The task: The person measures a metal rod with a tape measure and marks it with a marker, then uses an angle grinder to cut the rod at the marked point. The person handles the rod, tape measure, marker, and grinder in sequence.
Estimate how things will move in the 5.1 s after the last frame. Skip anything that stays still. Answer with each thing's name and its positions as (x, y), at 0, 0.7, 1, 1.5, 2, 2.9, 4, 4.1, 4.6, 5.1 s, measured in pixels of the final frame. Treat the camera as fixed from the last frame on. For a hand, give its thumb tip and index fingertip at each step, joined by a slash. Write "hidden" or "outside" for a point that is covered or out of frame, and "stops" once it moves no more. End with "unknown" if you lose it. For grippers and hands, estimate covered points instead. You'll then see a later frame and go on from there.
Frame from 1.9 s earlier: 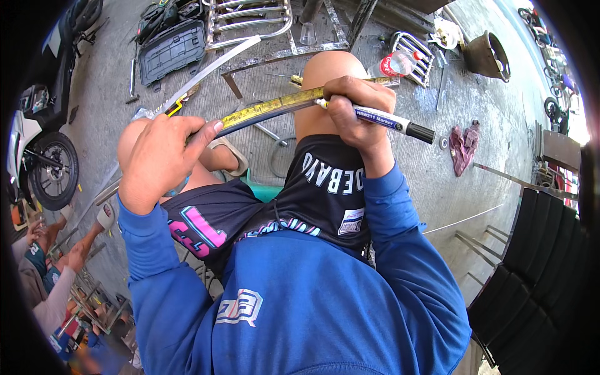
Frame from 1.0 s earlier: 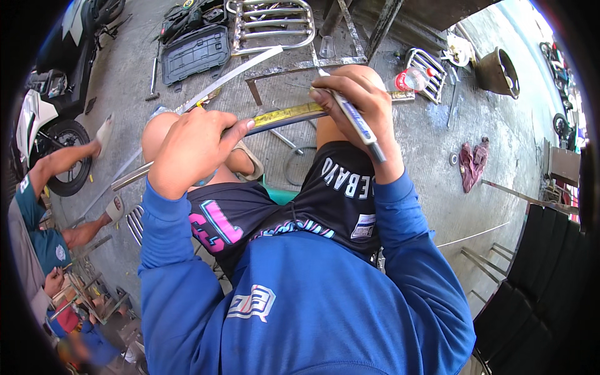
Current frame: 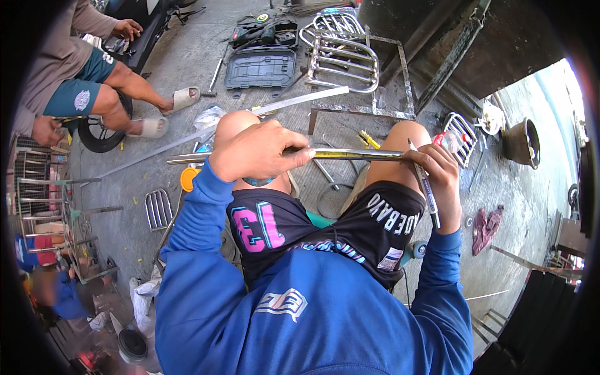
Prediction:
shiny metal rod: (314, 156) (337, 155) (346, 155) (337, 143) (316, 143) (326, 144) (313, 147) (298, 149) (294, 152) (312, 152)
blue tape measure with yellow blade: (257, 178) (216, 180) (223, 182) (222, 170) (218, 159) (192, 171) (180, 176) (181, 178) (188, 184) (184, 182)
white marker with black cap: (426, 186) (445, 150) (435, 151) (412, 144) (413, 132) (420, 135) (429, 146) (427, 146) (430, 156) (429, 155)
left hand: (310, 156)/(294, 158) (257, 150)/(246, 154) (264, 155)/(243, 159) (258, 138)/(248, 139) (269, 133)/(249, 146) (234, 139)/(211, 157) (219, 149)/(196, 159) (222, 149)/(198, 160) (225, 155)/(205, 165) (222, 157)/(201, 165)
right hand: (407, 167)/(409, 154) (426, 116)/(425, 109) (411, 122)/(412, 109) (389, 120)/(387, 108) (380, 128)/(377, 113) (387, 131)/(385, 121) (397, 139)/(398, 132) (400, 138)/(401, 134) (403, 146)/(406, 142) (402, 147)/(402, 138)

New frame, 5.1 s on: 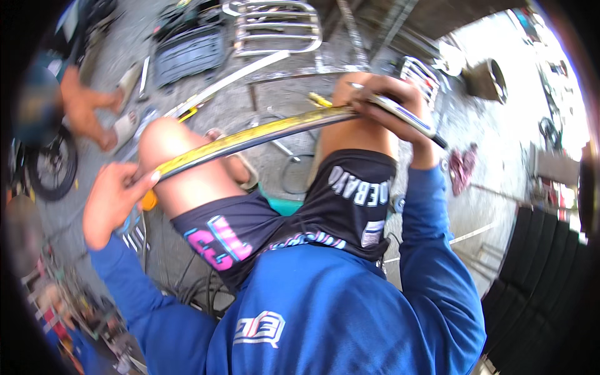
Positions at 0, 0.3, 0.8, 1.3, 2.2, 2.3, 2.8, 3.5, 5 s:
shiny metal rod: (253, 142) (263, 137) (264, 135) (263, 135) (235, 148) (230, 150) (211, 150) (209, 151) (232, 150)
blue tape measure with yellow blade: (128, 220) (123, 217) (120, 216) (121, 215) (136, 213) (135, 215) (140, 216) (138, 217) (141, 213)
white marker with black cap: (399, 113) (398, 103) (393, 104) (392, 103) (407, 130) (311, 179) (236, 186) (234, 188) (273, 154)
left hand: (156, 177)/(140, 193) (151, 174)/(133, 194) (145, 176)/(130, 195) (146, 176)/(131, 194) (167, 170)/(140, 188) (168, 170)/(138, 187) (171, 169)/(144, 183) (171, 169)/(147, 181) (176, 168)/(158, 185)
right hand: (363, 109)/(362, 98) (355, 106)/(347, 89) (353, 107)/(344, 89) (353, 105)/(343, 88) (388, 91)/(370, 60) (245, 159)/(237, 141) (202, 168)/(191, 164) (200, 166)/(193, 164) (234, 146)/(239, 131)

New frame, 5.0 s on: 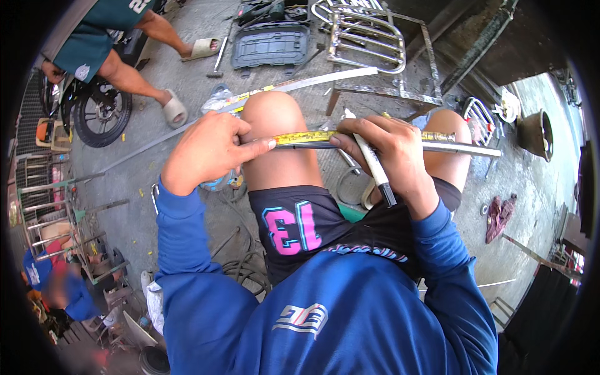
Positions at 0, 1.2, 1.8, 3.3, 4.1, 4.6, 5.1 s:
shiny metal rod: (333, 145) (391, 135) (388, 132) (393, 129) (395, 129) (393, 130) (390, 131)
blue tape measure with yellow blade: (216, 180) (244, 173) (227, 166) (225, 160) (224, 163) (228, 166) (231, 167)
white marker with black cap: (371, 159) (415, 141) (412, 134) (421, 120) stops
left hand: (268, 146)/(241, 158) (293, 138)/(288, 127) (265, 131)/(261, 128) (270, 125)/(259, 128) (272, 126)/(254, 124) (282, 127)/(256, 127) (287, 128)/(261, 131)
right hand: (337, 142)/(344, 130) (397, 128)/(389, 112) (387, 119)/(384, 105) (390, 110)/(384, 98) (386, 117)/(380, 103) (388, 121)/(384, 111) (386, 122)/(385, 112)

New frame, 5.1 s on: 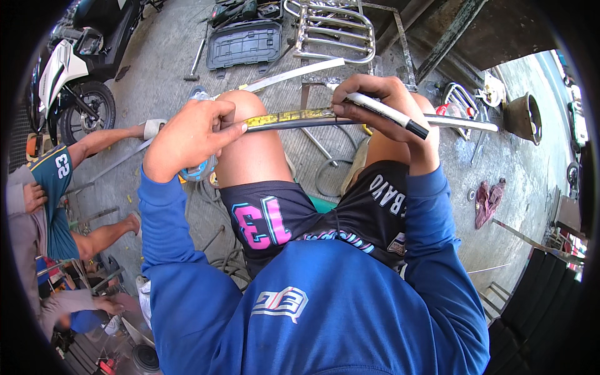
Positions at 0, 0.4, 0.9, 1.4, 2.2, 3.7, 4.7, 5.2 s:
shiny metal rod: (345, 121) (343, 120) (356, 121) (359, 120) (355, 118) (328, 121) stops
blue tape measure with yellow blade: (195, 170) (197, 167) (198, 170) (197, 168) (197, 170) (213, 165) stops
white marker with black cap: (381, 110) (386, 112) (381, 113) (379, 112) (411, 97) (305, 163) stops
left hand: (244, 128)/(221, 133) (243, 126)/(217, 131) (239, 130)/(219, 135) (239, 130)/(218, 135) (241, 129)/(220, 134) (253, 126)/(233, 127) stops
right hand: (340, 113)/(339, 103) (342, 111)/(340, 102) (342, 113)/(337, 101) (341, 113)/(336, 100) (379, 76)/(363, 61) (272, 137)/(265, 128) stops

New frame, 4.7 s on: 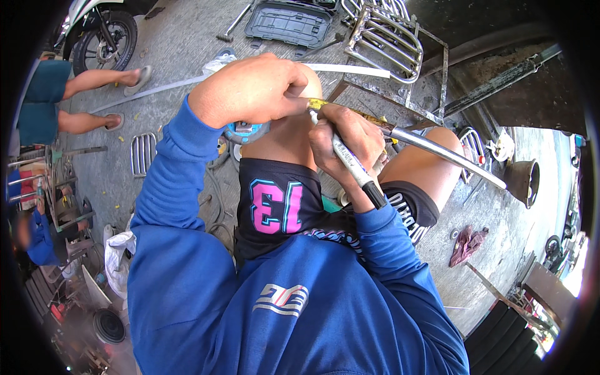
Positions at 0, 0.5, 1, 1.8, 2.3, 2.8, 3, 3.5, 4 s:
shiny metal rod: (380, 128) (381, 128) (381, 128) (382, 128) (382, 128) (381, 129) (385, 129) (398, 136) (400, 137)
blue tape measure with yellow blade: (246, 130) (244, 130) (244, 129) (242, 131) (243, 130) (241, 129) (241, 129) (233, 126) (236, 131)
white marker with black cap: (349, 159) (348, 159) (348, 159) (345, 161) (345, 161) (342, 161) (338, 163) (446, 149) (418, 160)
left hand: (303, 102)/(279, 98) (305, 103)/(282, 97) (307, 103)/(282, 99) (303, 104)/(279, 97) (304, 104)/(279, 97) (305, 105)/(279, 99) (303, 104)/(279, 100) (290, 106)/(268, 103) (294, 106)/(272, 102)
right hand: (323, 123)/(322, 112) (323, 123)/(323, 113) (321, 122)/(322, 113) (321, 122)/(319, 111) (320, 123)/(318, 113) (318, 125)/(318, 118) (312, 128)/(317, 121) (425, 110)/(432, 97) (390, 129)/(398, 120)

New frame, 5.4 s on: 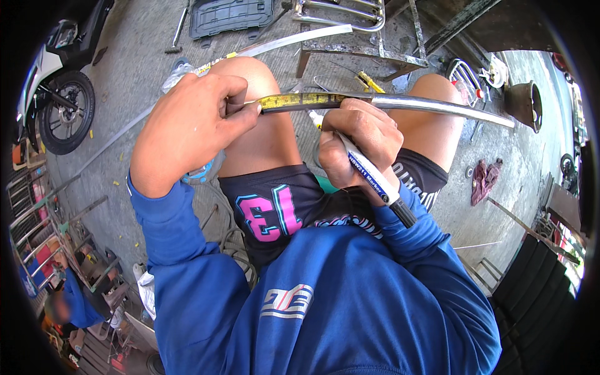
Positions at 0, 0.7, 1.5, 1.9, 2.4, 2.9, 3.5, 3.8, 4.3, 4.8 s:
shiny metal rod: (366, 100) (365, 100) (365, 100) (373, 99) (376, 98) (401, 103) (388, 108) (367, 117) (383, 121) (377, 121)
blue tape measure with yellow blade: (201, 171) (200, 171) (200, 169) (198, 168) (190, 163) (229, 152) (252, 174) (313, 133) (326, 166) (339, 169)
white marker with black cap: (366, 170) (363, 169) (363, 171) (367, 168) (456, 116) (337, 102) (472, 106) (473, 112) (482, 135) (475, 128)
left hand: (254, 108)/(224, 115) (253, 112)/(232, 115) (252, 111)/(227, 115) (248, 109)/(222, 117) (238, 108)/(216, 117) (253, 78)/(239, 97) (291, 115)/(266, 123) (378, 104)/(349, 106) (383, 113)/(359, 110) (385, 120)/(366, 113)
right hand: (328, 135)/(328, 124) (328, 130)/(326, 118) (324, 130)/(324, 119) (335, 130)/(334, 121) (437, 75)/(439, 71) (331, 84)/(339, 74) (467, 74)/(467, 71) (475, 82)/(471, 84) (464, 113)/(466, 97) (447, 110)/(458, 94)

